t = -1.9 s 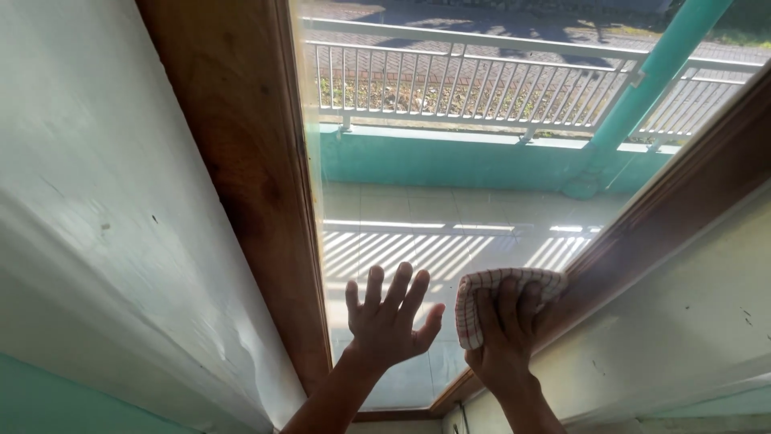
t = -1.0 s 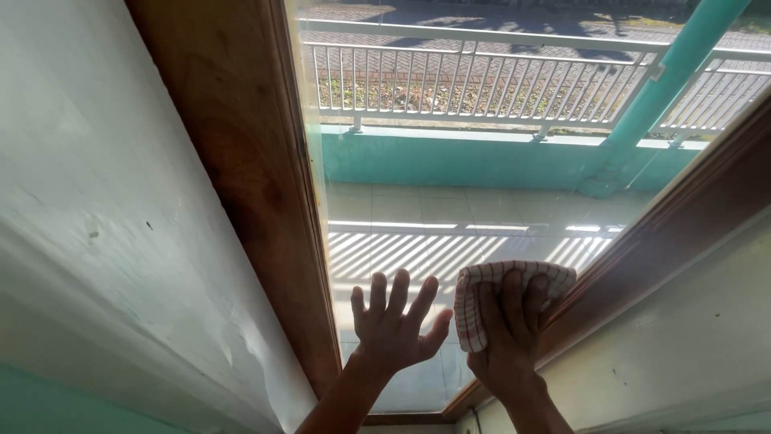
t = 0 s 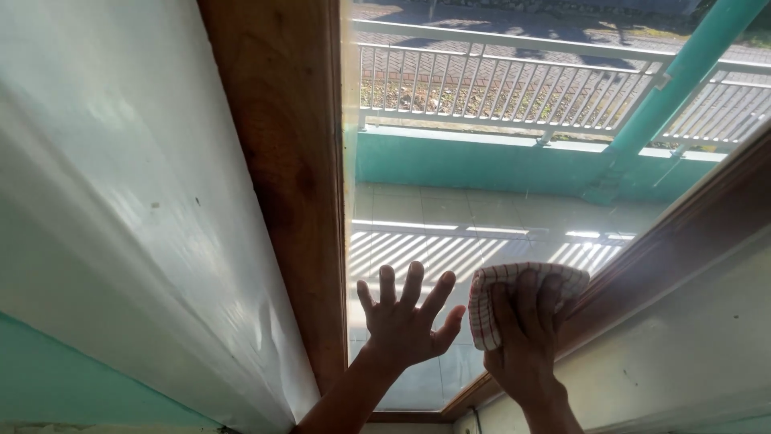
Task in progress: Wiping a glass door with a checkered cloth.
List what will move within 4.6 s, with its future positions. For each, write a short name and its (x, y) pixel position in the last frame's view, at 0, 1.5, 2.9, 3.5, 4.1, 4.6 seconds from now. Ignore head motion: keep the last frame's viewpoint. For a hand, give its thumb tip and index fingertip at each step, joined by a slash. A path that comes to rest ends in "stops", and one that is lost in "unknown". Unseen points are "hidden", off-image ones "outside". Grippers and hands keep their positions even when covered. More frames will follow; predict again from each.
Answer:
checkered cloth: (523, 299) (516, 309) (520, 315) (517, 315) (511, 316) (506, 319)
right hand: (492, 317)/(498, 286) (483, 330)/(483, 301) (479, 331)/(491, 301) (478, 330)/(482, 302) (472, 328)/(475, 305) (469, 333)/(472, 311)

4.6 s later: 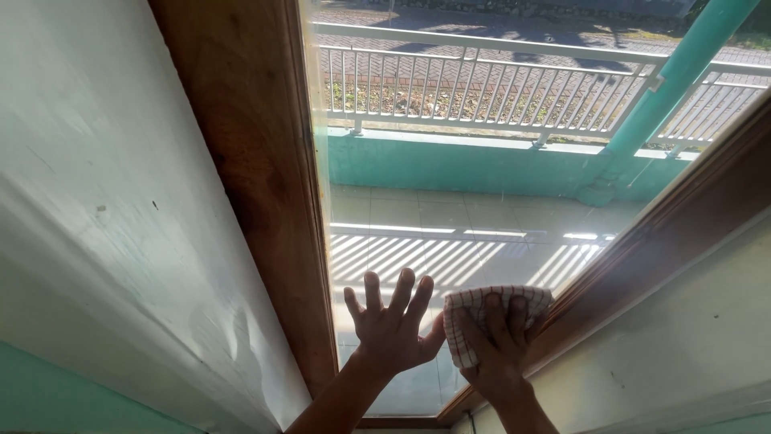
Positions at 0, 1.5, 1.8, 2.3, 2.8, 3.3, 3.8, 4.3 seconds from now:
checkered cloth: (492, 319) (509, 303) (509, 309) (508, 301) (511, 301) (509, 303) (510, 307) (506, 317)
right hand: (456, 335)/(459, 312) (472, 315)/(475, 293) (472, 324)/(475, 300) (471, 316)/(473, 292) (474, 314)/(475, 290) (474, 318)/(474, 293) (474, 318)/(475, 295) (471, 331)/(472, 306)

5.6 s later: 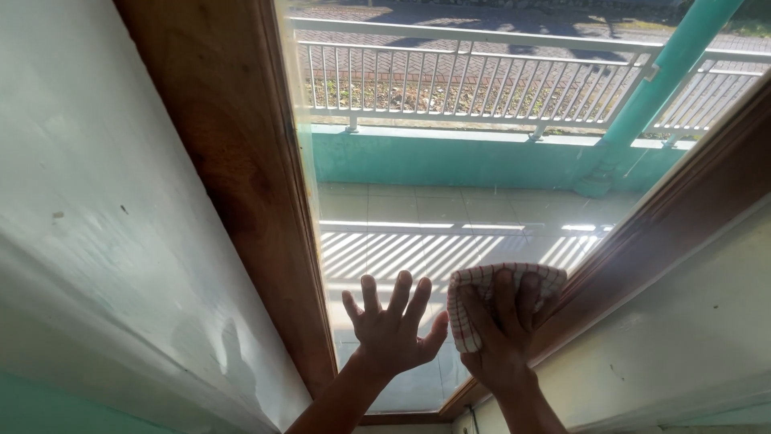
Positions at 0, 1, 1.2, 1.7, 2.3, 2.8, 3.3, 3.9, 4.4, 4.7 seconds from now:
checkered cloth: (500, 300) (500, 318) (500, 305) (494, 305) (499, 293) (493, 304) (495, 313) (504, 306) (495, 320) (504, 303)
left hand: (444, 313)/(425, 279) (441, 310)/(428, 277) (441, 311)/(427, 277) (442, 313)/(428, 280) (443, 321)/(430, 282) (427, 308)/(424, 275) (432, 312)/(420, 276) stops
right hand: (461, 316)/(464, 290) (469, 330)/(471, 308) (466, 315)/(471, 291) (457, 319)/(465, 292) (458, 310)/(466, 281) (468, 321)/(464, 294) (467, 329)/(467, 303) (474, 323)/(474, 295) (469, 340)/(469, 312) (470, 319)/(473, 291)

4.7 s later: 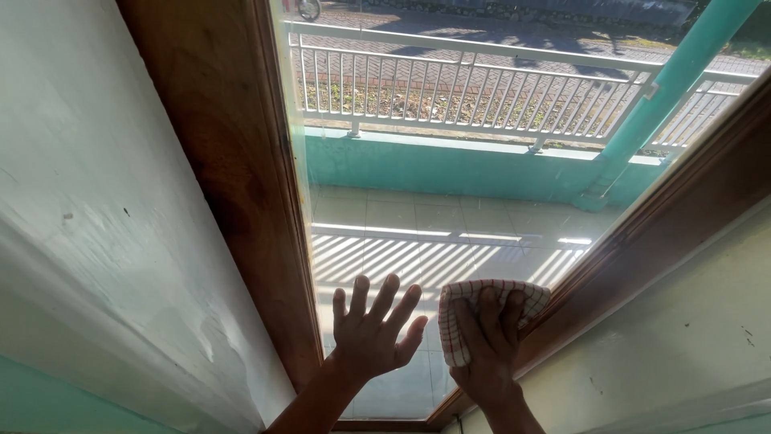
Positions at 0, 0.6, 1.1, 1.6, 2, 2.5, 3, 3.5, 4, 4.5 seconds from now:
right hand: (455, 330)/(459, 302) (457, 333)/(465, 305) (457, 328)/(462, 303) (442, 320)/(458, 297) (454, 332)/(460, 308) (453, 330)/(457, 309) (450, 334)/(455, 313) (456, 324)/(460, 304) (460, 316)/(466, 294) (459, 314)/(466, 291)

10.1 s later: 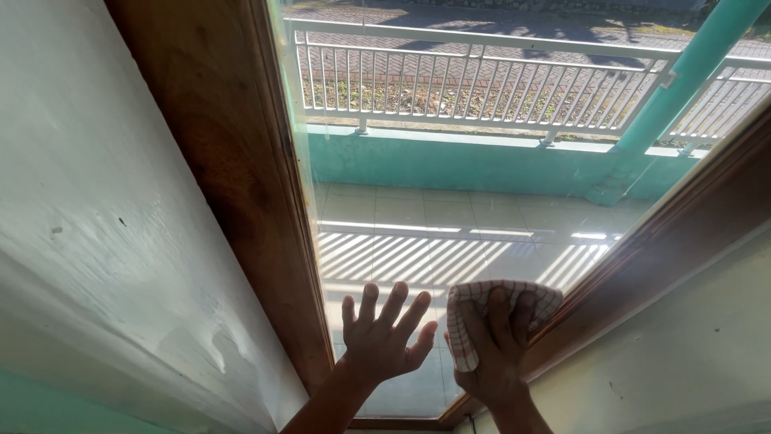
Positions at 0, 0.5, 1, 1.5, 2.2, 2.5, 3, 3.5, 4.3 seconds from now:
right hand: (454, 331)/(466, 301) (460, 325)/(467, 296) (472, 320)/(471, 291) (463, 326)/(465, 299) (461, 330)/(462, 303) (461, 330)/(462, 303) (463, 336)/(463, 310) (464, 323)/(469, 301) (467, 329)/(470, 305)

